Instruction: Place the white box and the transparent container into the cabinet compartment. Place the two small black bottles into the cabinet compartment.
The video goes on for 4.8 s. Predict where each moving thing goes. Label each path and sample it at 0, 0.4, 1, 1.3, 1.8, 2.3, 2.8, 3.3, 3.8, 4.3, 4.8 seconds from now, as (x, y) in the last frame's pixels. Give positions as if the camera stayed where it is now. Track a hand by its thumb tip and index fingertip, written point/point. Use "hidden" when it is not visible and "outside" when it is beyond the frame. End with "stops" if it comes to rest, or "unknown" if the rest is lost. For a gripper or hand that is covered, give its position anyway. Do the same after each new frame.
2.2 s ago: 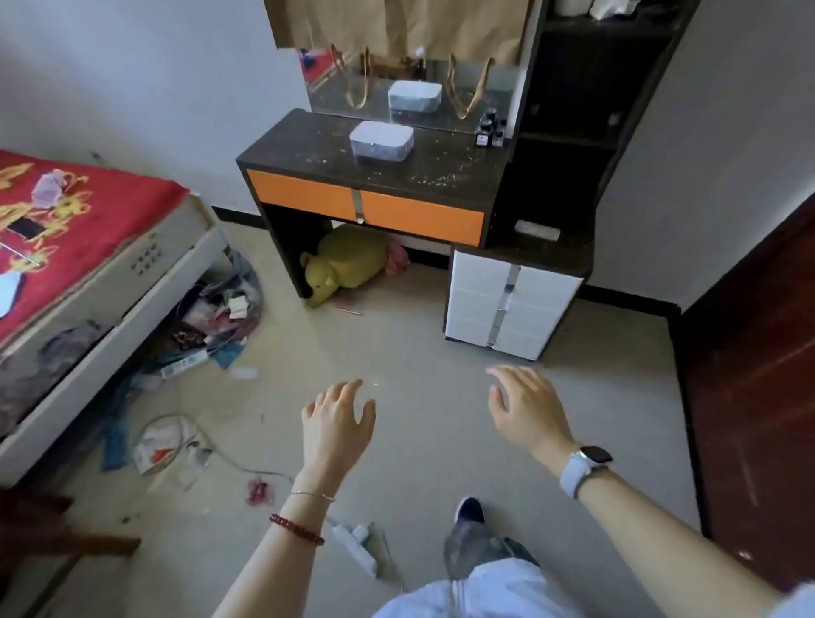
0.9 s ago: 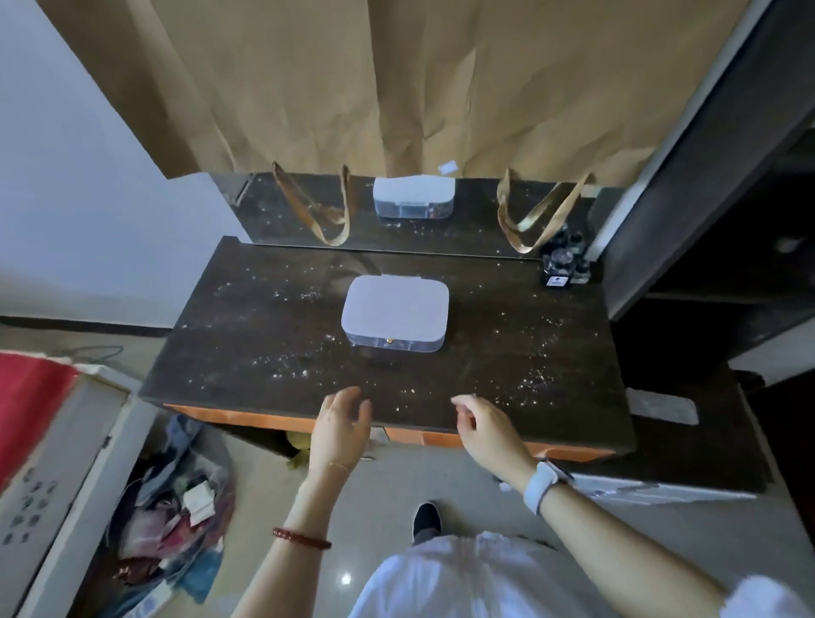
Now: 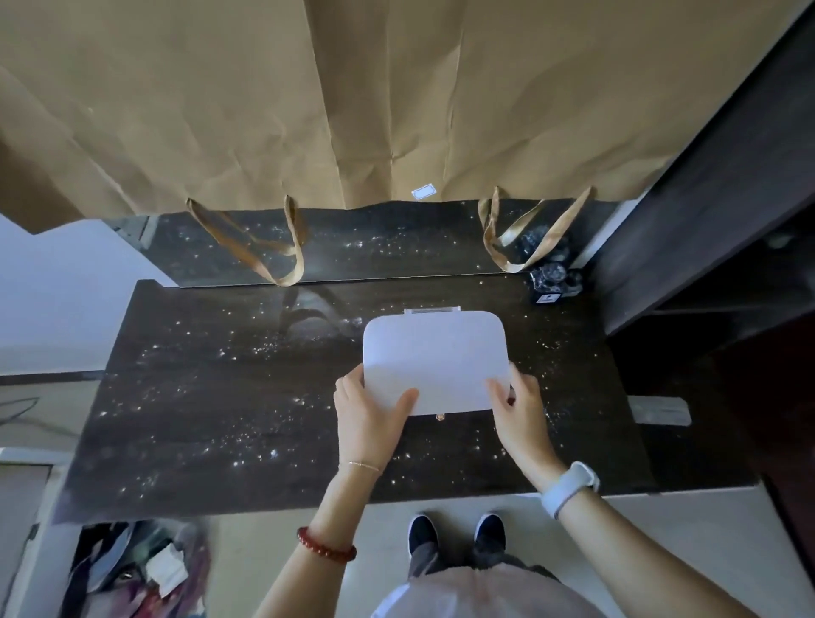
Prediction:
white-lidded storage box: (436, 362) (672, 381) (766, 274) (758, 251) stops
flat transparent container: (660, 410) (660, 410) (660, 410) (660, 410) (660, 410) (640, 406) (759, 331) (781, 230) (803, 241) stops
larger black bottle with white label: (546, 285) (546, 285) (546, 285) (546, 285) (546, 285) (546, 285) (546, 285) (546, 285) (546, 285) (546, 285) (548, 307)
smaller black-capped bottle: (572, 284) (572, 284) (572, 284) (572, 284) (572, 284) (572, 284) (572, 284) (572, 284) (572, 284) (572, 284) (566, 310)
left hand: (412, 392)/(373, 372) (626, 408)/(591, 360) (742, 304)/(681, 276) (729, 280)/(668, 261) (647, 398)/(614, 365) (633, 409)/(602, 388) (633, 401)/(611, 365) (634, 401)/(610, 363) (604, 367)/(582, 337) (551, 304)/(531, 257) (554, 318)/(534, 288)
right hand: (487, 378)/(491, 360) (728, 418)/(739, 398) (814, 291)/outside (796, 276)/(811, 258) (683, 421)/(673, 393) (655, 412)/(644, 388) (768, 354)/(783, 318) (777, 250)/(795, 247) (713, 334)/(695, 316) (567, 301)/(567, 265) (573, 321)/(565, 297)

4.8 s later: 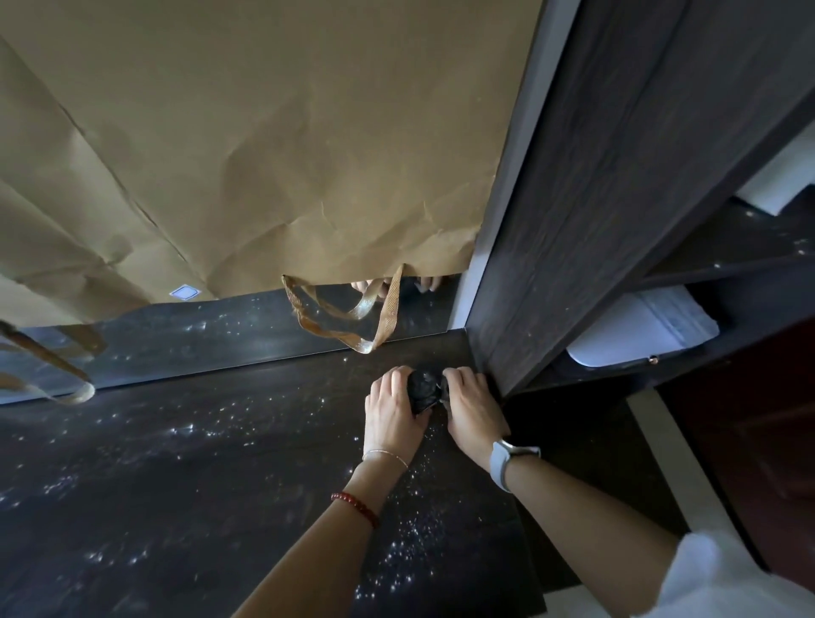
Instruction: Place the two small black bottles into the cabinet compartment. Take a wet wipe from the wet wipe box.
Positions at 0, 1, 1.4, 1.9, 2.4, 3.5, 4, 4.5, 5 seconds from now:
larger black bottle with white label: (423, 389) (645, 351) (615, 318) (609, 302) (614, 334) stops
smaller black-capped bottle: (447, 387) (706, 355) (657, 321) (643, 298) (653, 330) stops
left hand: (429, 403)/(406, 367) (663, 378)/(626, 327) (625, 342)/(589, 291) (610, 328)/(576, 283) (593, 527)/(565, 485) outside unknown
right hand: (455, 401)/(444, 373) (700, 370)/(707, 331) (667, 339)/(653, 304) (659, 318)/(641, 280) (713, 536)/(687, 500) unknown

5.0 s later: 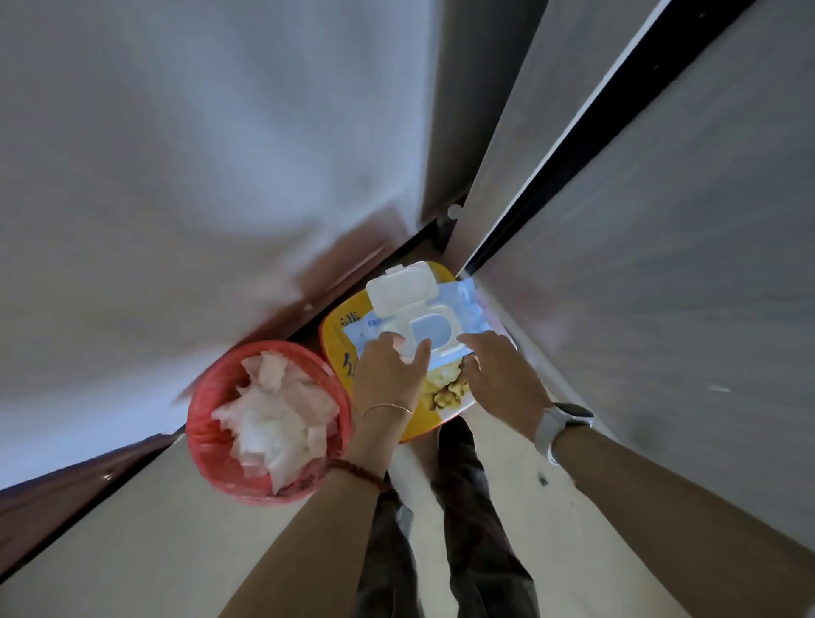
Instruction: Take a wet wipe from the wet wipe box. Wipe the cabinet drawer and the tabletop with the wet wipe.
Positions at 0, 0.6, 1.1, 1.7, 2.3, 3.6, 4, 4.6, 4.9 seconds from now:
white wet wipe: hidden hidden hidden (425, 311) (432, 265) hidden hidden hidden hidden
left hand: (424, 338)/(404, 339) (377, 342)/(377, 355) (377, 342)/(377, 353) (377, 340)/(377, 352) (386, 329)/(345, 299) unknown
right hand: (469, 354)/(459, 332) (426, 342)/(424, 341) (430, 337)/(429, 337) (432, 322)/(433, 329) (462, 227)/(463, 237) unknown

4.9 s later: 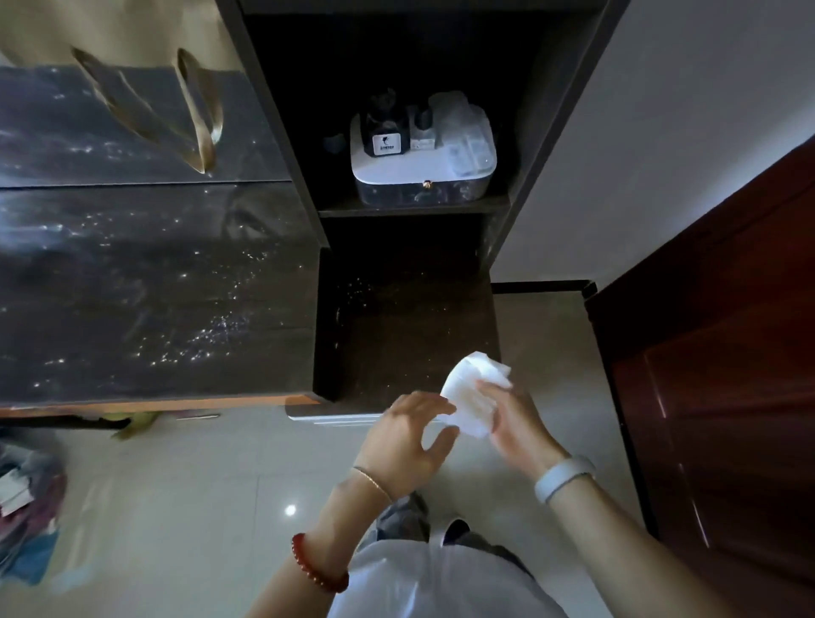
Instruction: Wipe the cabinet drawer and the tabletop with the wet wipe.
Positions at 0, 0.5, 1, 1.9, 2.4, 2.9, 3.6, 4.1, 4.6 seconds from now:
white wet wipe: (475, 392) (473, 345) (456, 283) (443, 273) (410, 285) (378, 331) (365, 277) (351, 297) (351, 298)
left hand: (458, 425)/(456, 407) (401, 363)/(383, 340) (402, 347)/(379, 326) (385, 316)/(365, 297) (384, 316)/(364, 301) (368, 346)/(349, 330) (372, 376)/(355, 363) (370, 399)/(356, 384) (360, 413)/(351, 397)
right hand: (475, 379)/(470, 374) (483, 360)/(470, 343) (437, 300)/(439, 274) (425, 289)/(433, 261) (408, 303)/(401, 282) (385, 347)/(363, 332) (371, 291)/(357, 271) (359, 313)/(340, 292) (361, 311)/(340, 296)

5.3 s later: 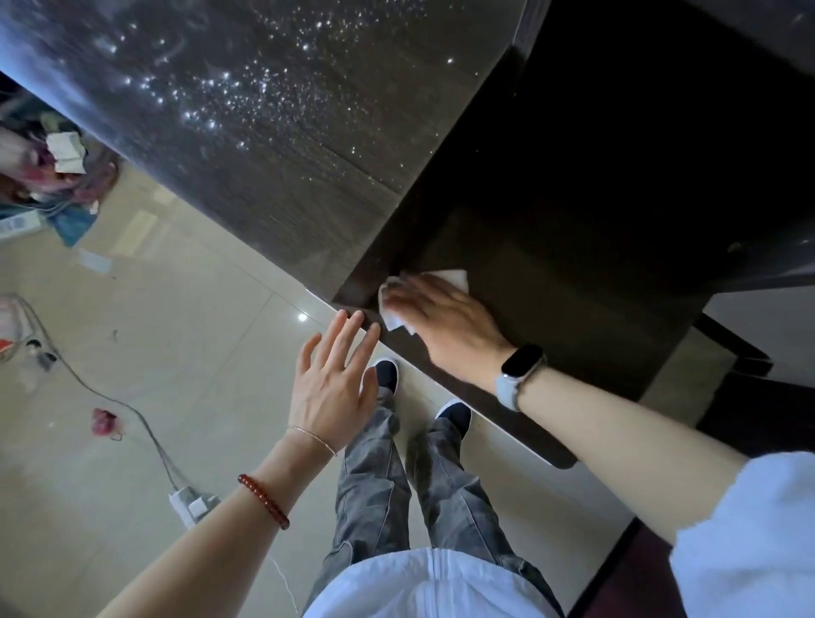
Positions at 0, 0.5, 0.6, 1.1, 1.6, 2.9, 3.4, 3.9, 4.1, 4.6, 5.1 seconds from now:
white wet wipe: (418, 297) (501, 364) (595, 343) (638, 337) (647, 334) (720, 199) (698, 194) (523, 175) (467, 245) (506, 325) (379, 329)
left hand: (370, 366)/(371, 329) (358, 366)/(360, 334) (387, 372)/(387, 341) (468, 338)/(463, 301) (507, 295)/(487, 236) (505, 290)/(490, 230) (499, 291)/(484, 235) (439, 352)/(434, 305) (415, 371)/(411, 324) (379, 379)/(379, 326) (268, 366)/(264, 315)
right hand: (428, 321)/(394, 298) (487, 391)/(464, 348) (557, 364)/(559, 315) (603, 348)/(618, 305) (610, 347)/(627, 302) (684, 167)/(741, 168) (665, 192)/(706, 160) (492, 198)/(500, 143) (447, 273)/(434, 220) (471, 338)/(487, 288) (382, 363)/(369, 314)

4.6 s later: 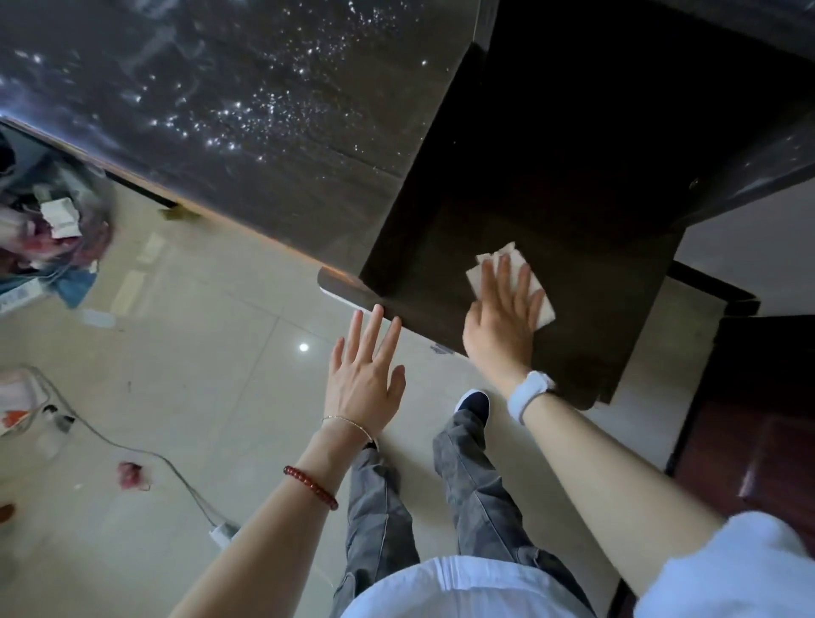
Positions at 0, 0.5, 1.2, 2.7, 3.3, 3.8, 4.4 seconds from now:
white wet wipe: (509, 287) (395, 312) (348, 149) outside outside outside outside
left hand: (404, 357)/(395, 309) (300, 364)/(289, 317) (124, 213)/(158, 174) outside outside outside outside
right hand: (480, 303)/(486, 258) (403, 342)/(383, 300) (367, 177)/(362, 128) outside outside outside outside

